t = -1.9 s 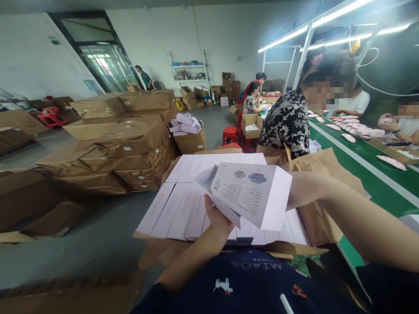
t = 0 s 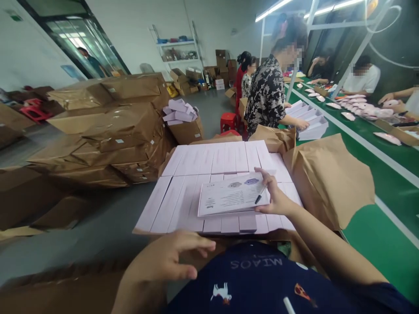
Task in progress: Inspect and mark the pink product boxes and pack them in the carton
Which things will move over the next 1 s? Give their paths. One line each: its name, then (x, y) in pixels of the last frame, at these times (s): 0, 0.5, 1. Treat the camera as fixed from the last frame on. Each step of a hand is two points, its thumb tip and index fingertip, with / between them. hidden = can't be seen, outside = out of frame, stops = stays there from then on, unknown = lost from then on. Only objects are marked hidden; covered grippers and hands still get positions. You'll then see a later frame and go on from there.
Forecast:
pen with black cap: (260, 195) (240, 162) (242, 162)
left hand: (203, 262)/(218, 234) (228, 218)/(221, 182) (228, 218)/(220, 182)
right hand: (255, 211)/(263, 185) (231, 157)/(227, 169) (214, 174)/(225, 174)

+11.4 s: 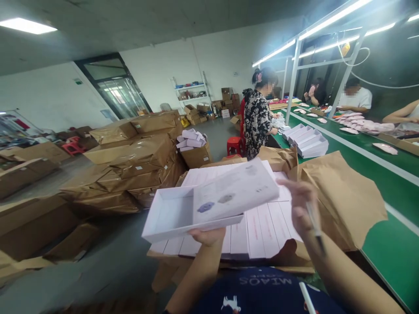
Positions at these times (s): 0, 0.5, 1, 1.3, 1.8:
pen with black cap: (316, 229) (285, 195) (254, 193) (232, 194) (229, 194)
pink product box: hidden (233, 191) (228, 207) (230, 206) (230, 205)
right hand: (286, 209)/(283, 186) (264, 185)/(270, 184) (228, 197)/(228, 198) (217, 209)/(226, 206) (221, 208)/(226, 207)

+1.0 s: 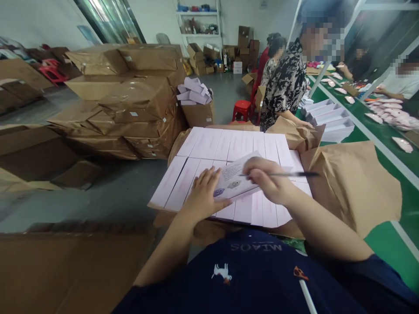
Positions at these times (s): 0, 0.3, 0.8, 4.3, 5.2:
pen with black cap: (287, 174) (248, 168) (244, 167) hidden (322, 229)
pink product box: hidden hidden hidden (181, 183) (232, 189)
left hand: (229, 199)/(219, 169) (231, 198)/(223, 169) (232, 199)/(223, 169) (185, 177)/(187, 179) (233, 191)/(226, 186)
right hand: (252, 172)/(247, 173) (227, 179)/(239, 179) (232, 179)/(239, 180) (278, 200)/(283, 203) (314, 222)/(330, 223)

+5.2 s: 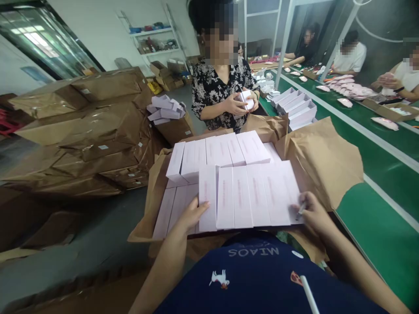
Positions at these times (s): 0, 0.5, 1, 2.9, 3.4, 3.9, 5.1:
pen with black cap: (301, 210) (277, 214) (274, 197) hidden hidden hidden (293, 222)
pink product box: (208, 197) (183, 209) (193, 204) (192, 206) (192, 206) (192, 206) (218, 195)
pink product box: (288, 192) (267, 189) (269, 189) hidden hidden (285, 147) (261, 187)
left hand: (211, 199)/(208, 194) (184, 214)/(183, 212) (194, 199)/(172, 191) unknown
right hand: (293, 205)/(307, 202) (272, 212)/(280, 205) (269, 199)/(277, 191) unknown

